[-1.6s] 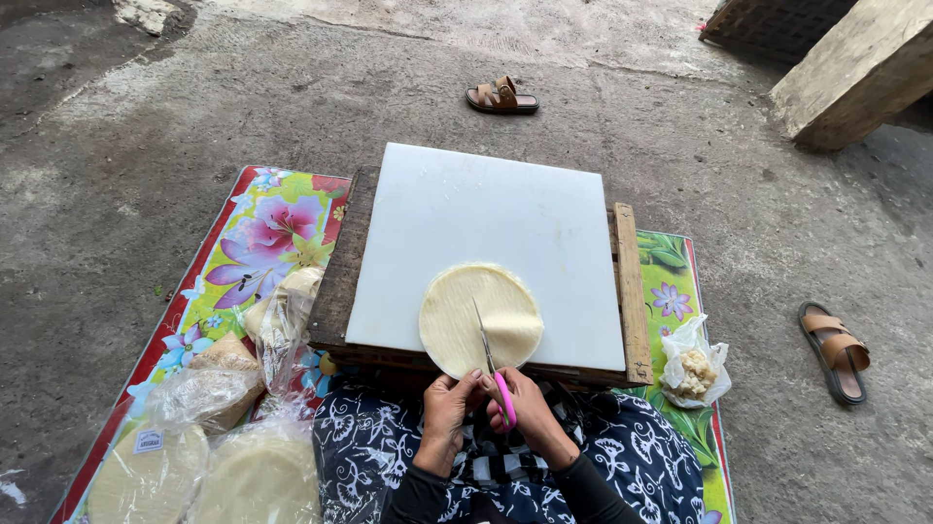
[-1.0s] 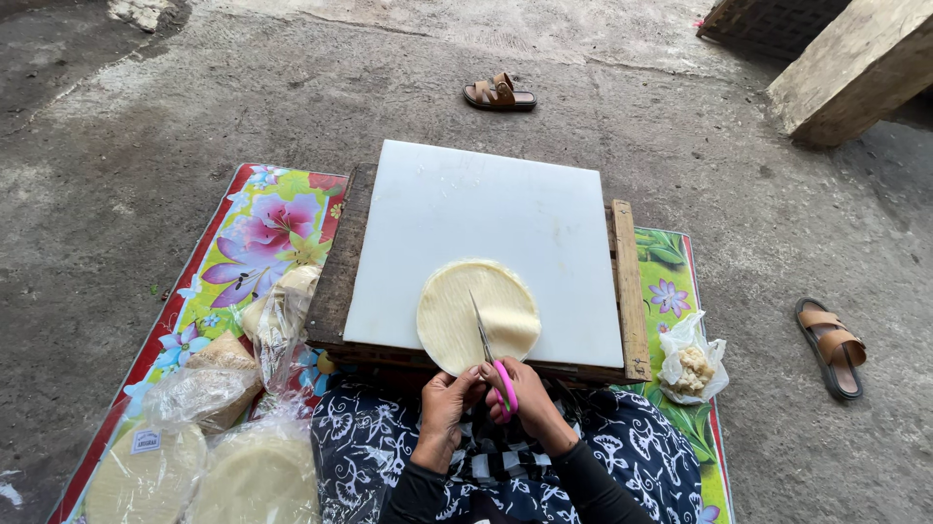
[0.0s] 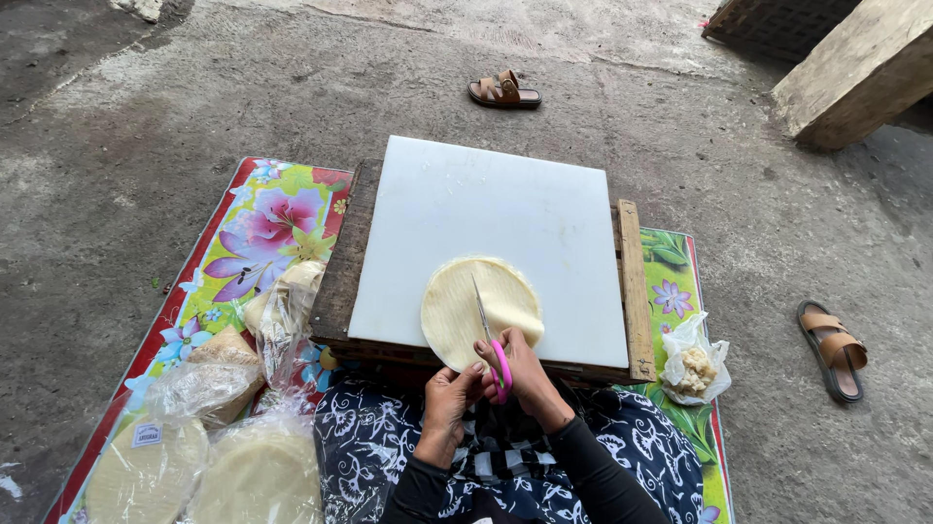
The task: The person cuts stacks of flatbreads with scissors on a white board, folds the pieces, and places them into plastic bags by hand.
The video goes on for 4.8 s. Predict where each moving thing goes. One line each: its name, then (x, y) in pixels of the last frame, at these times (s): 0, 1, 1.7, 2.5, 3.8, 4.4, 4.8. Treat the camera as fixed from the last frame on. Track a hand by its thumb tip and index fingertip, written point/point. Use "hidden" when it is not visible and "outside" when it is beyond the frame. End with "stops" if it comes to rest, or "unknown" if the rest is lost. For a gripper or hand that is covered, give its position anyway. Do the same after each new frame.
pink-handled scissors: (493, 344) (488, 334) (483, 321) (481, 312) (595, 297) (605, 314) (605, 314)
flatbread stack: (481, 313) (478, 314) (476, 310) (477, 308) (487, 312) (503, 310) (505, 306)
half-round flatbread stack: hidden hidden hidden hidden (448, 317) (394, 299) (381, 304)
left hand: (476, 365)/(479, 366) (474, 363)/(478, 362) (473, 363)/(475, 363) (472, 364)/(475, 364) (454, 344)/(454, 338) (361, 313)/(344, 307) (463, 278)/(453, 253)
right hand: (478, 341)/(497, 348) (471, 332)/(493, 341) (466, 319)/(491, 328) (463, 308)/(489, 316) (596, 323)/(613, 309) (536, 304)/(557, 289) (530, 304)/(549, 289)

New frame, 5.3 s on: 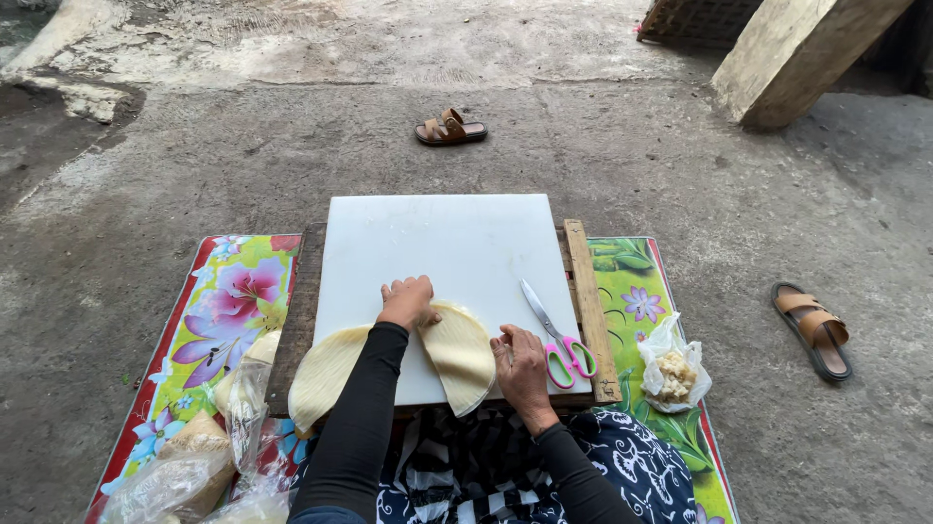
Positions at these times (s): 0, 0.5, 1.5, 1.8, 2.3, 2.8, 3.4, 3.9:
pink-handled scissors: (557, 338) (557, 338) (557, 338) (557, 338) (557, 338) (549, 360) (514, 455) (506, 461)
flatbread stack: (458, 354) (457, 353) (492, 286) (481, 266) (454, 315) (447, 339) (417, 370) (415, 372)
left hand: (438, 320)/(428, 296) (436, 318)/(430, 296) (481, 260)/(477, 250) (444, 268)/(435, 262) (421, 336)/(401, 328) (405, 360)/(391, 339) (377, 420)/(365, 414) (392, 408)/(387, 402)
right hand: (492, 340)/(502, 329) (489, 344)/(499, 333) (515, 341)/(520, 336) (514, 342)/(519, 336) (521, 356)/(527, 347) (556, 397)/(563, 370) (525, 497)/(534, 473) (505, 490)/(494, 467)

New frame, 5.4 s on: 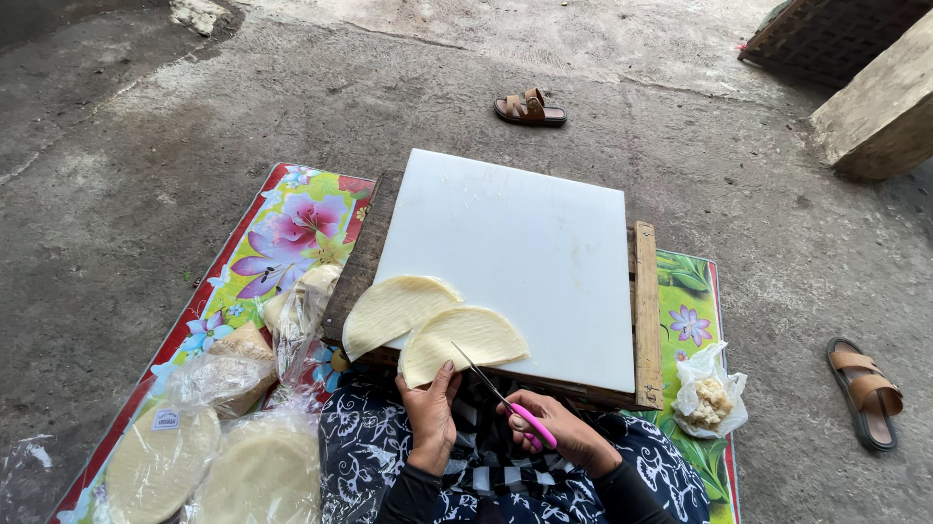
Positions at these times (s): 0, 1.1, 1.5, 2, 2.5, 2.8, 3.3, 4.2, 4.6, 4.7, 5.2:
pink-handled scissors: (510, 406) (497, 410) (488, 396) (489, 401) (474, 390) (470, 384) (467, 383) (636, 447) (660, 470) (658, 469) (622, 448)
flatbread wedge stack: hidden hidden hidden hidden hidden hidden hidden (564, 343) (617, 300) (608, 295) (596, 292)
left hand: (449, 366)/(418, 355) (438, 365)/(418, 355) (429, 365)/(415, 356) (428, 372)/(418, 362) (428, 373)/(418, 362) (427, 374)/(417, 363) (427, 377)/(419, 366) (570, 342)/(563, 337) (616, 290)/(605, 284) (603, 286)/(592, 277) (474, 319)/(473, 284)
right hand: (505, 417)/(499, 413) (487, 424)/(491, 419) (483, 404)/(484, 410) (481, 413)/(483, 416) (465, 403)/(474, 405) (460, 396)/(470, 403) (450, 396)/(465, 396) (634, 460)/(618, 452) (653, 477)/(640, 469) (651, 478)/(638, 469) (612, 457)/(602, 452)

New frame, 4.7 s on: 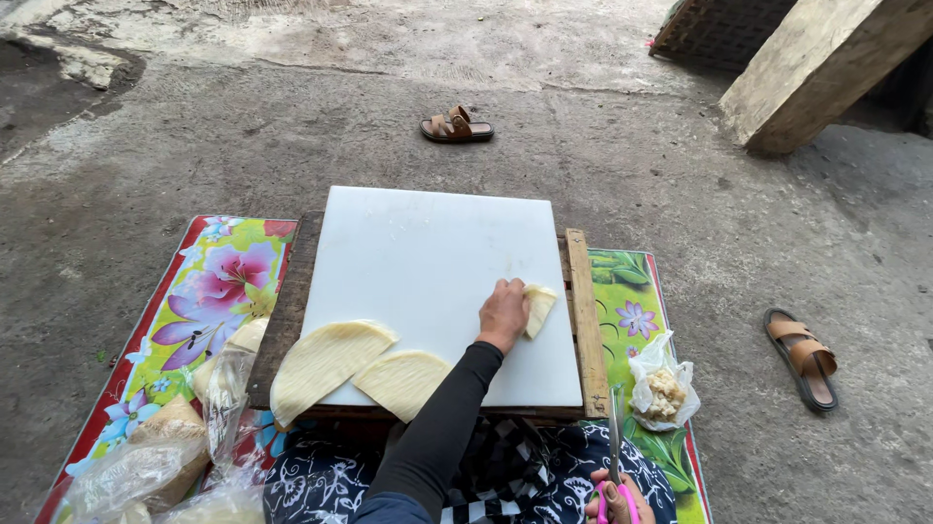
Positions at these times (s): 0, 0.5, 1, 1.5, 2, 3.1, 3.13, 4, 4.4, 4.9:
pink-handled scissors: (614, 469) (577, 455) (559, 464) (549, 470) (548, 469) (525, 490) (519, 490) (496, 463) (493, 461) (492, 472)
flatbread stack: (402, 378) (420, 380) (422, 381) (427, 380) (428, 380) (442, 364) stops
left hand: (534, 298)/(523, 290) (410, 353)/(404, 318) (401, 376)/(399, 356) (395, 360)/(401, 350) (414, 364)/(408, 352) (418, 368)/(405, 344) (418, 372)/(407, 351) (438, 411)/(439, 391) (440, 409)/(438, 391) (436, 398)/(430, 388)
right hand: (608, 480)/(596, 472) (568, 467)/(560, 462) (549, 476)/(543, 472) (540, 483)/(533, 476) (540, 483)/(533, 476) (512, 503)/(510, 494) (508, 507)/(507, 497) (502, 457)/(481, 475) (501, 459)/(478, 474) (487, 476)/(481, 483)

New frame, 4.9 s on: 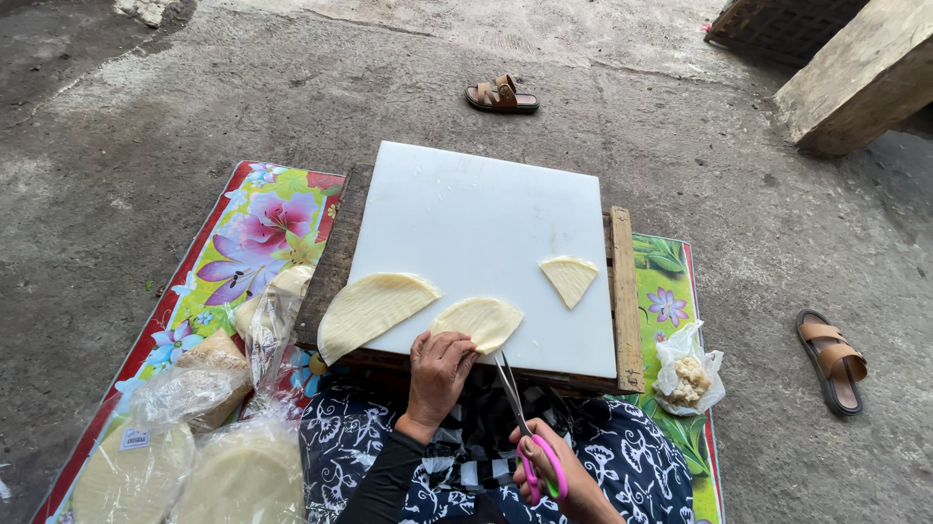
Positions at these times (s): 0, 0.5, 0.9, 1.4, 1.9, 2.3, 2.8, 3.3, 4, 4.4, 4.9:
pink-handled scissors: (526, 431) (511, 410) (509, 411) (510, 414) (504, 397) (503, 388) (498, 381) (493, 369) (489, 357) (549, 406) (586, 456)
flatbread stack: (478, 322) (477, 321) (477, 319) (476, 321) (477, 321) (476, 321) (478, 320) (477, 320) (476, 320) (498, 320) (498, 320)
left hand: (478, 355)/(473, 345) (474, 359)/(476, 349) (471, 360)/(478, 347) (471, 362)/(480, 347) (470, 362)/(479, 348) (469, 362)/(478, 348) (469, 364)/(478, 348) (471, 365)/(477, 350) (470, 363)/(475, 350) (455, 335)/(439, 320) (446, 327)/(433, 319)
right hand: (523, 434)/(514, 441) (499, 411)/(499, 417) (495, 413)/(499, 422) (496, 418)/(500, 429) (488, 399)/(495, 412) (489, 390)/(496, 407) (482, 388)/(492, 400) (476, 373)/(493, 389) (473, 358)/(481, 374) (537, 412)/(533, 414) (570, 457)/(568, 455)

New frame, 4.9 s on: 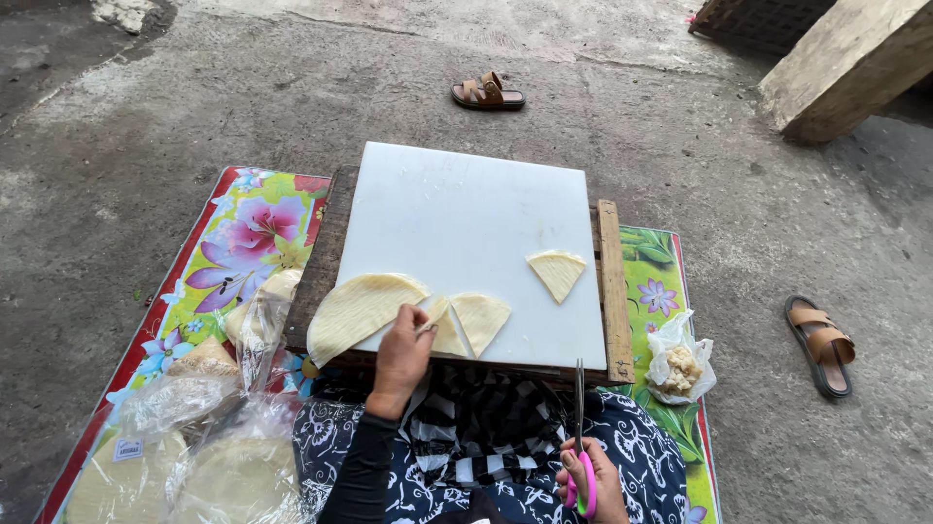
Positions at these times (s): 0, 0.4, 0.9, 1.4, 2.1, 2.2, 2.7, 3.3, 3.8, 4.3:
pink-handled scissors: (580, 448) (588, 444) (590, 447) (597, 450) (603, 450) (600, 449) (572, 446) (571, 453) (565, 452) (517, 414)
flatbread stack: (481, 319) (481, 319) (489, 322) (500, 314) (559, 274) stops
half-round flatbread stack: (359, 311) (359, 311) (359, 311) (359, 311) (359, 311) (359, 311) (384, 308) (439, 315) (465, 305) (464, 298)
flatbread wedge stack: (445, 329) (490, 341) (486, 323) (500, 313) (559, 274) stops
left hand: (436, 326)/(424, 318) (487, 331)/(484, 310) (486, 316)/(485, 284) (510, 310)/(496, 294) (540, 267)/(535, 243) (498, 265)/(494, 243) (400, 295)/(394, 274) (462, 300)/(460, 284) (473, 266)/(469, 255) (464, 338)/(466, 323)
right hand: (565, 450)/(563, 449) (573, 443)/(570, 442) (571, 452)/(572, 448) (579, 453)/(580, 446) (584, 453)/(586, 448) (580, 453)/(583, 446) (551, 457)/(556, 447) (551, 460)/(556, 450) (544, 465)/(550, 455) (512, 413)/(505, 424)

